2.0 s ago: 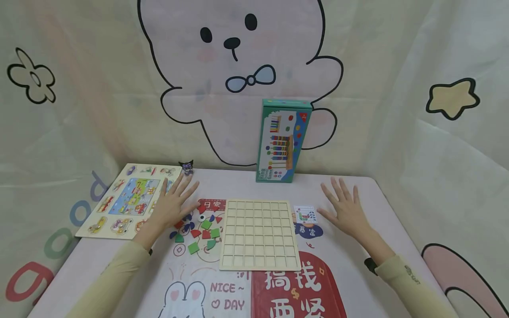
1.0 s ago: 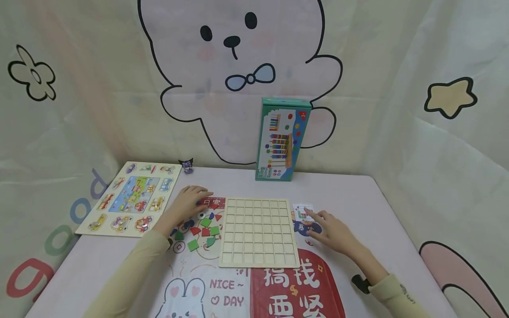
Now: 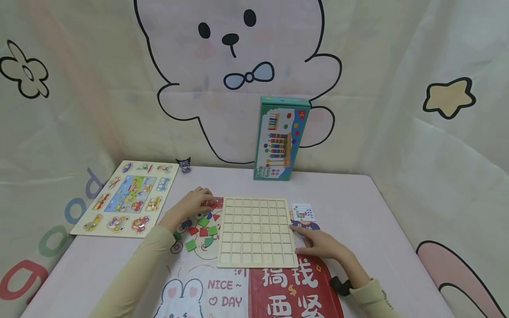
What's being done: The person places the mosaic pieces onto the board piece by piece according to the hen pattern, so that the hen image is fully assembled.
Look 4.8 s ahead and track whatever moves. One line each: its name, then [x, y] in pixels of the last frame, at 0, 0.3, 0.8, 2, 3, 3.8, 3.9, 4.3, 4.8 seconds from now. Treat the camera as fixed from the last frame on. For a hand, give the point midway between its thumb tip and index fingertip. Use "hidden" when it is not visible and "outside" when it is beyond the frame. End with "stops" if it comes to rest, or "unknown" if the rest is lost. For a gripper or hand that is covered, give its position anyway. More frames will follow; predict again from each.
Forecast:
red triangle mosaic piece: hidden hidden [217, 206] [229, 214] stops
left hand: [218, 207] [220, 208] [220, 206] [236, 218] [231, 219] [217, 209] [214, 209] [206, 207] [203, 207]

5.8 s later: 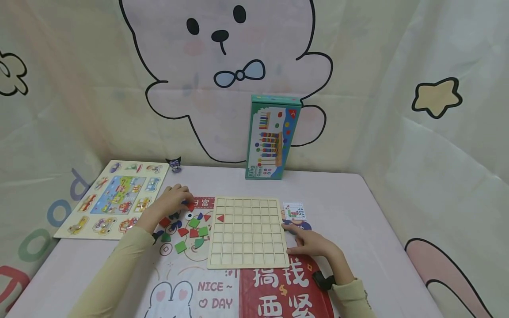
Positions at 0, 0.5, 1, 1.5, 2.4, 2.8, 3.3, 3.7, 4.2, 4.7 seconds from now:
red quarter-circle mosaic piece: [190, 206] [194, 202] [200, 201] [211, 203] [224, 209] [227, 209] stops
left hand: [194, 207] [196, 203] [203, 203] [212, 207] [225, 212] [227, 213] [230, 213] [229, 212] [222, 218] [223, 219]

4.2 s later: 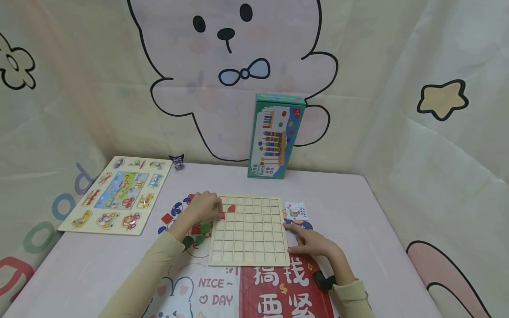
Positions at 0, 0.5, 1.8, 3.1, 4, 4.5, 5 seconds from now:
white eye mosaic piece: hidden hidden hidden [192, 212] [208, 209] [219, 211] [225, 215]
left hand: [224, 216] [225, 217] [208, 212] [195, 214] [213, 212] [224, 215] [230, 217]

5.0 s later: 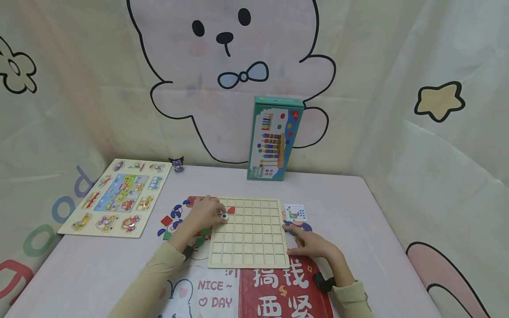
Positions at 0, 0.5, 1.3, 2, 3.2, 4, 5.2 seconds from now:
left hand: [229, 219] [229, 217] [230, 219] [232, 220] [208, 214] [199, 223] [206, 223]

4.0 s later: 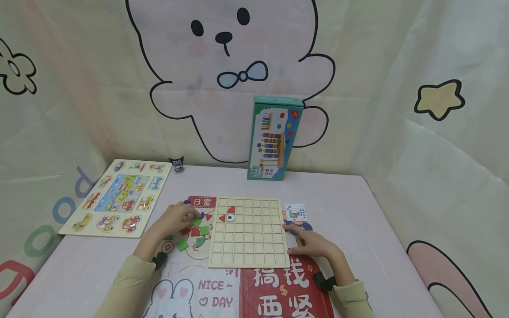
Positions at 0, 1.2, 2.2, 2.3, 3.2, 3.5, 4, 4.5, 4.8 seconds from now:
green square mosaic piece: [196, 222] [203, 222] [223, 226] [225, 226] [230, 227] stops
left hand: [200, 223] [207, 223] [230, 228] [231, 228] [234, 229] [233, 229] [224, 227] [210, 231] [203, 236]

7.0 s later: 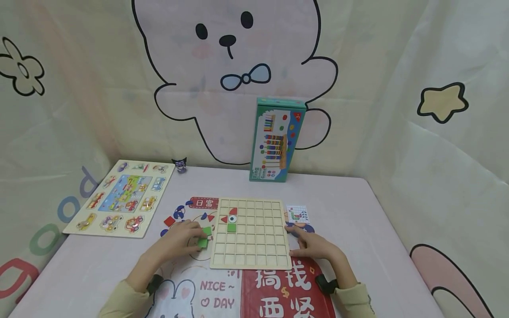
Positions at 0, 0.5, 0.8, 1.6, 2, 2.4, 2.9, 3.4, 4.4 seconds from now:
green square mosaic piece: [202, 243] [213, 241] [220, 238] [231, 238] stops
left hand: [208, 246] [219, 243] [224, 241] [237, 239] [237, 239] [238, 239] [224, 234] [206, 237] [178, 241]

